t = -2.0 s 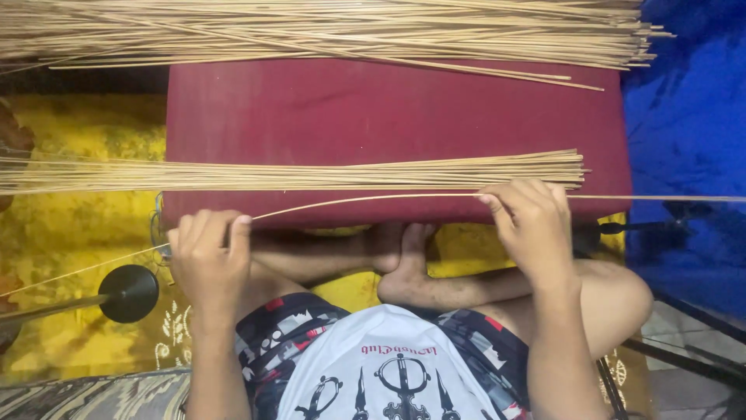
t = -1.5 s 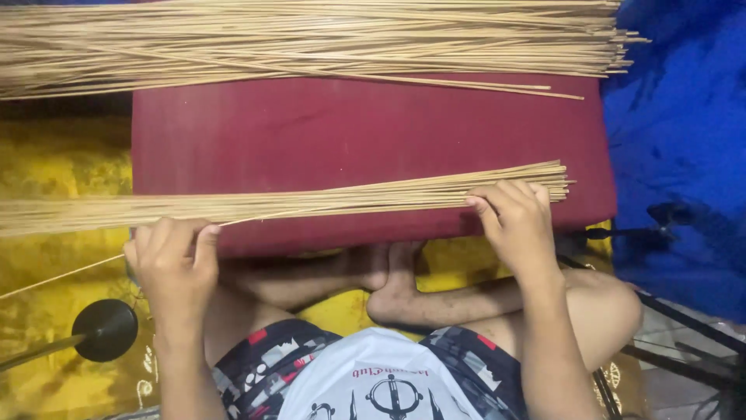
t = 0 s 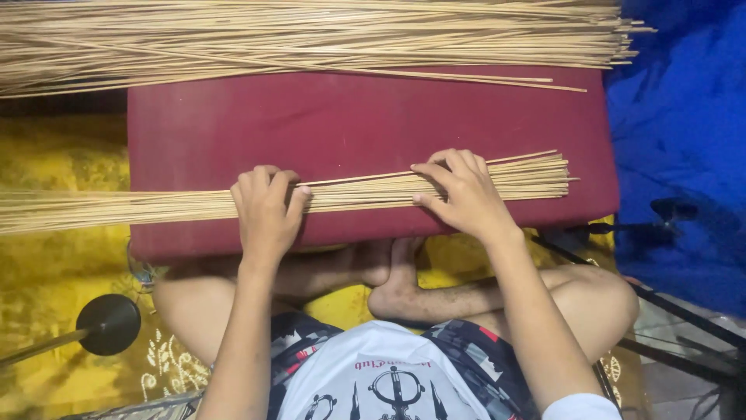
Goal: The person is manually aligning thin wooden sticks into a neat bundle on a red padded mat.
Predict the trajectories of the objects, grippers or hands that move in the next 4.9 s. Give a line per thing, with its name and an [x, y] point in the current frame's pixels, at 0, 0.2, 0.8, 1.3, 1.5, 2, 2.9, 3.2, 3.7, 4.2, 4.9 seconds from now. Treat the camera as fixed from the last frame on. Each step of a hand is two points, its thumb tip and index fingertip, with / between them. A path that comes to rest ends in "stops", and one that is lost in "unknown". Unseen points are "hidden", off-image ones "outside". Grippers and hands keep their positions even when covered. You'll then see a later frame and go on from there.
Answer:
small bundle of thin wooden sticks: [286, 199] [283, 201] [279, 199] [281, 197] [283, 194] [286, 186] stops
left hand: [307, 189]/[294, 182] [323, 209]/[304, 188] [331, 205]/[297, 203] [328, 204]/[306, 194] [323, 202]/[314, 192] [316, 192]/[314, 187] [313, 191]/[310, 187] [313, 192]/[310, 189] [310, 188]/[308, 185] [308, 190]/[306, 186] [306, 194]/[304, 185]
right hand: [418, 198]/[418, 172] [421, 205]/[421, 178] [429, 207]/[434, 194] [434, 192]/[437, 187] [436, 192]/[441, 188] [434, 186]/[441, 183] [438, 186]/[435, 183] [426, 189]/[437, 185] [436, 184]/[441, 185] [435, 183]/[436, 181] [434, 188]/[434, 183]

